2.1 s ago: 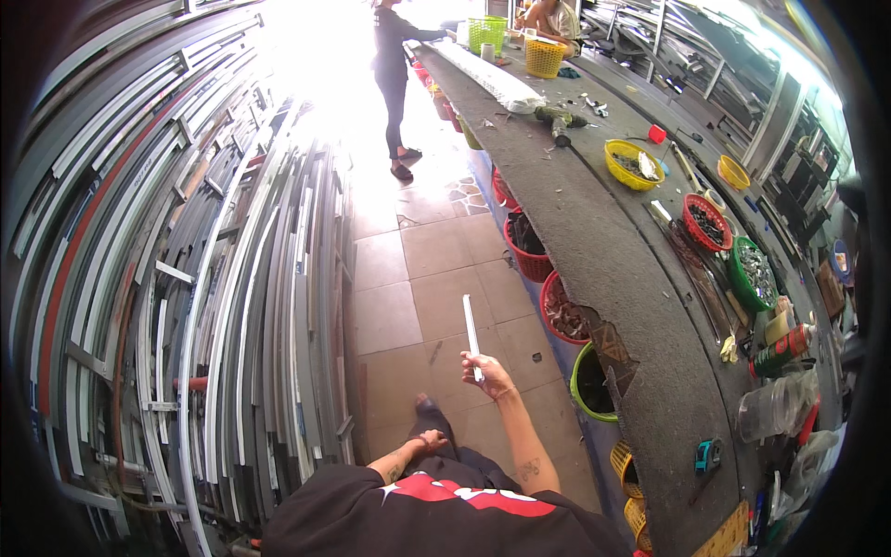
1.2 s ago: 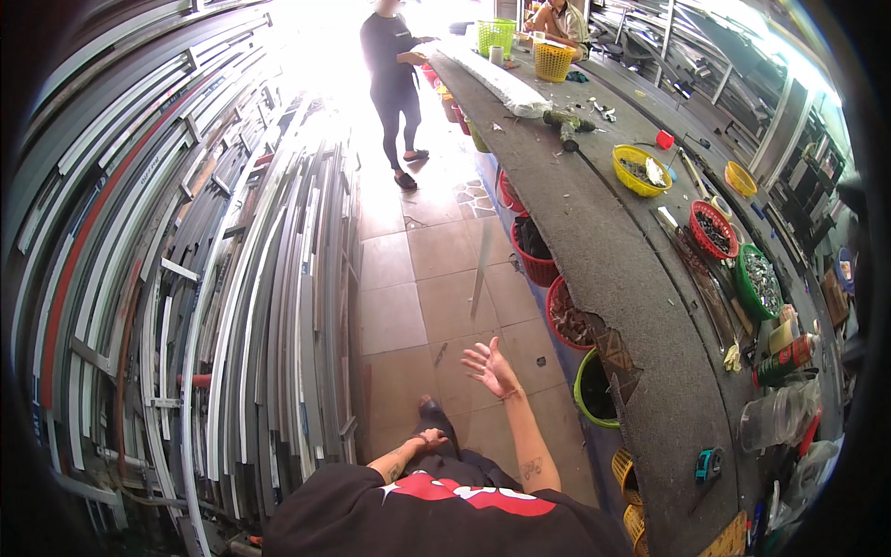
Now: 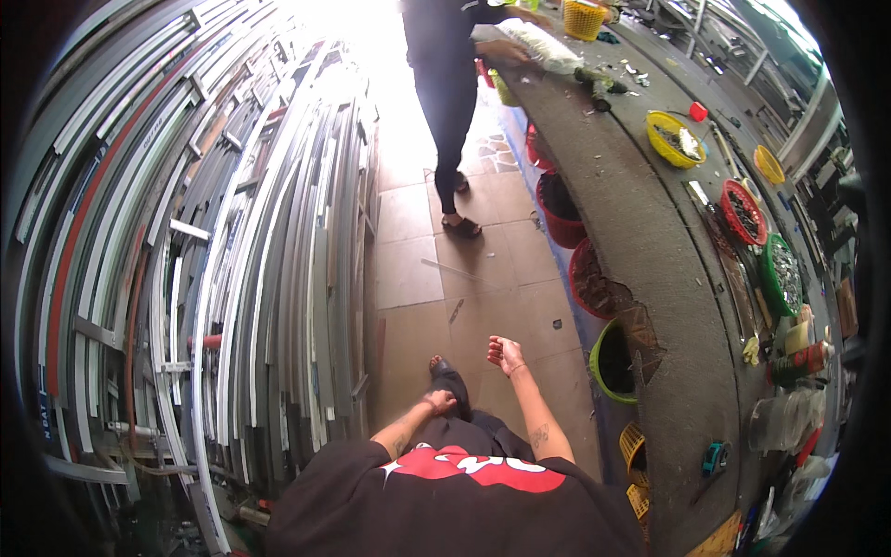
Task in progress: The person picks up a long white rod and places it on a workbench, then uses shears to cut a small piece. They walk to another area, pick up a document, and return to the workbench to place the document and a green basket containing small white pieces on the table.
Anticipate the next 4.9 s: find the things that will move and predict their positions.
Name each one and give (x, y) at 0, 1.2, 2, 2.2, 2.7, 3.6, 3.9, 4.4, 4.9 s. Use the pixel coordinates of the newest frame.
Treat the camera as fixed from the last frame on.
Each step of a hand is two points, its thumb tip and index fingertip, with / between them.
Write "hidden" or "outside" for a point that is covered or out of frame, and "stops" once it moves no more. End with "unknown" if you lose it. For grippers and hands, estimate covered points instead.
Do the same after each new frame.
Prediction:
thin white rod: (448, 269) (440, 212) (450, 237) (450, 246) (444, 242) (559, 254) (555, 263) (584, 266) (577, 296)
left hand: (456, 400)/(452, 399) (421, 313)/(422, 319) (410, 277)/(410, 276) (412, 276)/(413, 275) (430, 301)/(432, 302) (434, 383)/(433, 384) (443, 385)/(439, 385) stops
right hand: (499, 339)/(491, 337) (456, 267)/(457, 271) (475, 261)/(480, 254) (471, 276)/(475, 275) (472, 275)/(473, 276) (540, 327)/(541, 336) (543, 336)/(543, 344) (549, 332)/(544, 339) (539, 339)/(529, 345)

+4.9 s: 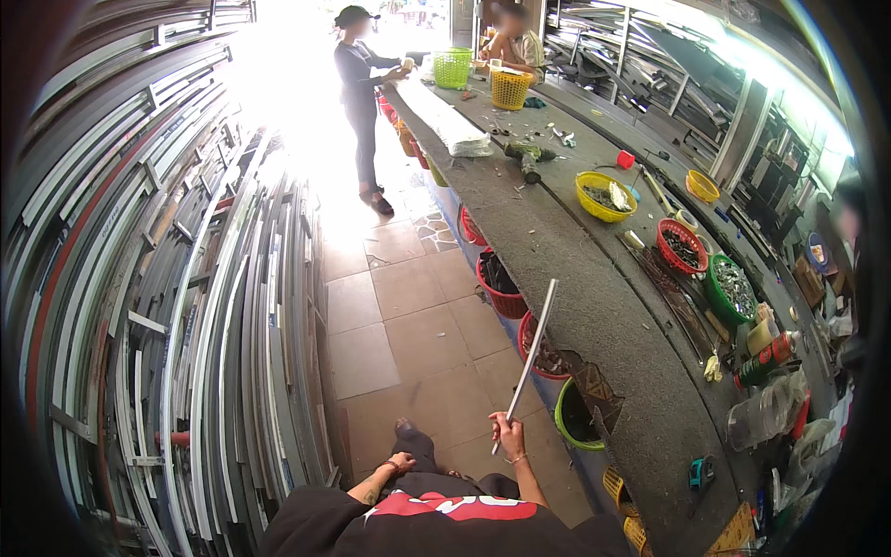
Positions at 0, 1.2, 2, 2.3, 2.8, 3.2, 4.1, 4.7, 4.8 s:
thin white rod: (529, 366) (409, 330) (444, 332) (445, 385) (451, 338) (450, 374) (421, 314) (422, 374) (424, 363)
right hand: (500, 412)/(491, 419) (453, 362)/(434, 376) (457, 323)/(443, 324) (437, 370)/(430, 375) (460, 338)/(442, 338) (447, 368)/(437, 370) (428, 346)/(426, 334) (423, 372)/(416, 378) (424, 368)/(417, 371)

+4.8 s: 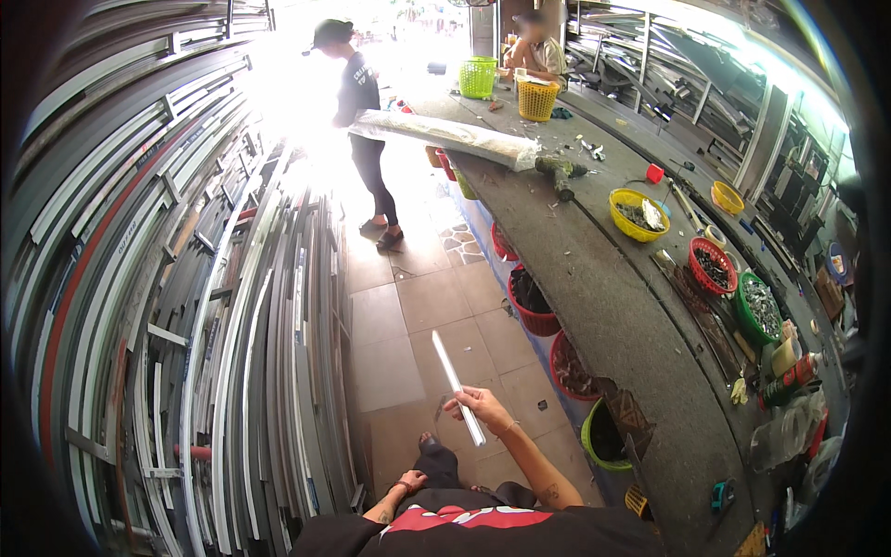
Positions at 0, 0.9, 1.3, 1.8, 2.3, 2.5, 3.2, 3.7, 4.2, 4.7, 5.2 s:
thin white rod: (458, 389) (477, 357) (477, 417) (473, 415) (493, 331) (503, 391) (482, 388) (445, 325) (475, 303) (441, 225) hidden
left hand: (426, 477)/(424, 478) (432, 480)/(431, 480) (430, 477)/(429, 476) (429, 476)/(428, 477) (429, 479)/(427, 479) (429, 478)/(428, 479) (423, 472)/(424, 472) (406, 427)/(407, 429) (397, 213)/(402, 212) (422, 100)/(424, 111) (426, 102)/(428, 121)
right hand: (458, 393)/(450, 395) (493, 384)/(470, 388) (470, 413)/(460, 417) (477, 407)/(455, 408) (495, 378)/(488, 369) (511, 375)/(487, 372) (477, 389)/(468, 383) (444, 325)/(439, 320) (471, 303)/(470, 301) (446, 239)/(448, 238) (466, 254)/(467, 255)

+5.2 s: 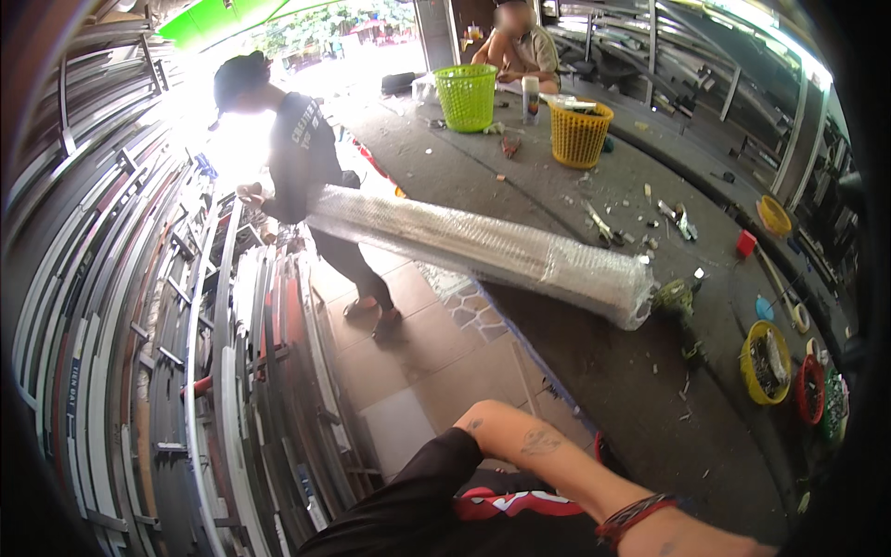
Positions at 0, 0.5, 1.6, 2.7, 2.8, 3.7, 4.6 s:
thin white rod: hidden hidden (582, 434) (542, 454) (536, 479) (581, 447) (594, 433)
left hand: outside (583, 491)/(601, 500) (532, 447)/(527, 447) (524, 462)/(525, 458) (520, 461)/(520, 457) (483, 464)/(486, 462) (481, 477)/(481, 476)
right hand: (538, 430)/(537, 424) (534, 392)/(533, 381) (536, 424)/(523, 430) (506, 457)/(503, 460) (502, 463)/(499, 464) (595, 419)/(576, 446) (573, 431)/(561, 446)

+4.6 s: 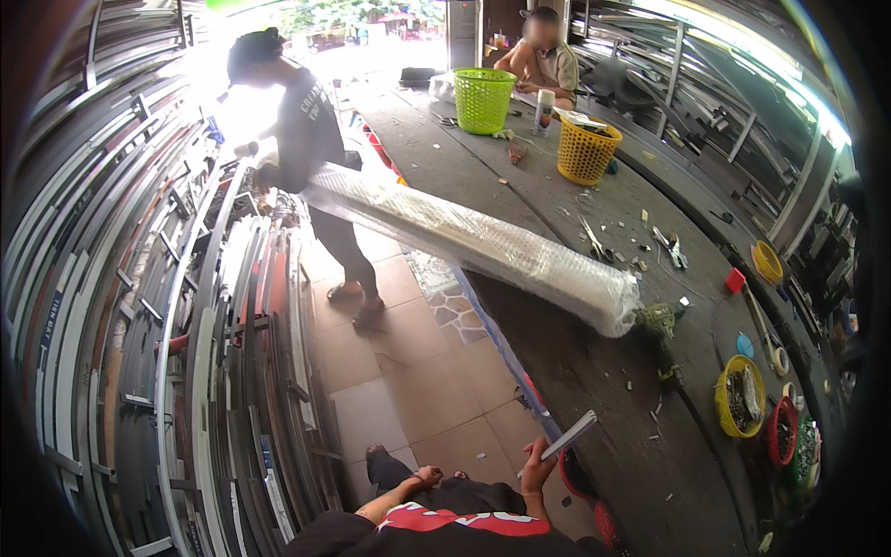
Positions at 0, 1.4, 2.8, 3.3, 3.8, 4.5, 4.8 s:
thin white rod: (561, 443) (395, 416) (322, 354) (306, 349) (318, 339) (325, 338) (292, 329)
left hand: (442, 475)/(442, 474) (390, 400)/(391, 395) (316, 339)/(316, 327) (284, 335)/(290, 329) (300, 328)/(303, 311) (337, 337)/(329, 317) (296, 324)/(298, 310)
right hand: (540, 438)/(527, 451) (481, 447)/(493, 424) (476, 472)/(482, 462) (477, 473)/(482, 463) (477, 469)/(482, 459) (481, 474)/(486, 466) (479, 477)/(486, 468)

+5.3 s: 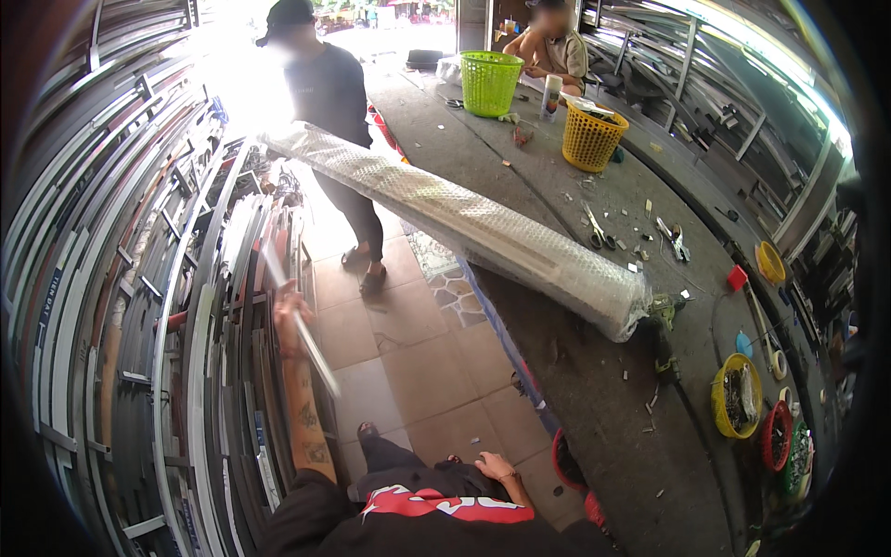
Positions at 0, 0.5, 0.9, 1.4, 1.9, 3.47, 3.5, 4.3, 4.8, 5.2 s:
thin white rod: (299, 322) (289, 305) (265, 315) (233, 330) hidden (314, 339) (321, 340) (393, 332) (436, 330) (504, 370)
left hand: (294, 298)/(293, 284) (276, 298)/(276, 282) (240, 304)/(231, 292) (239, 307)/(223, 301) (240, 292)/(223, 286) (311, 326)/(313, 312) (319, 327)/(320, 313) (410, 347)/(409, 332) (447, 371)/(454, 359) (481, 414)/(497, 401)
right hand: (475, 462)/(482, 454) (472, 462)/(478, 453) (472, 461)/(479, 454) (472, 459)/(478, 451) (470, 455)/(475, 446) (392, 414)/(379, 381) (401, 426)/(393, 402) (423, 433)/(434, 400) (428, 427)/(429, 429) (455, 413)/(454, 414)

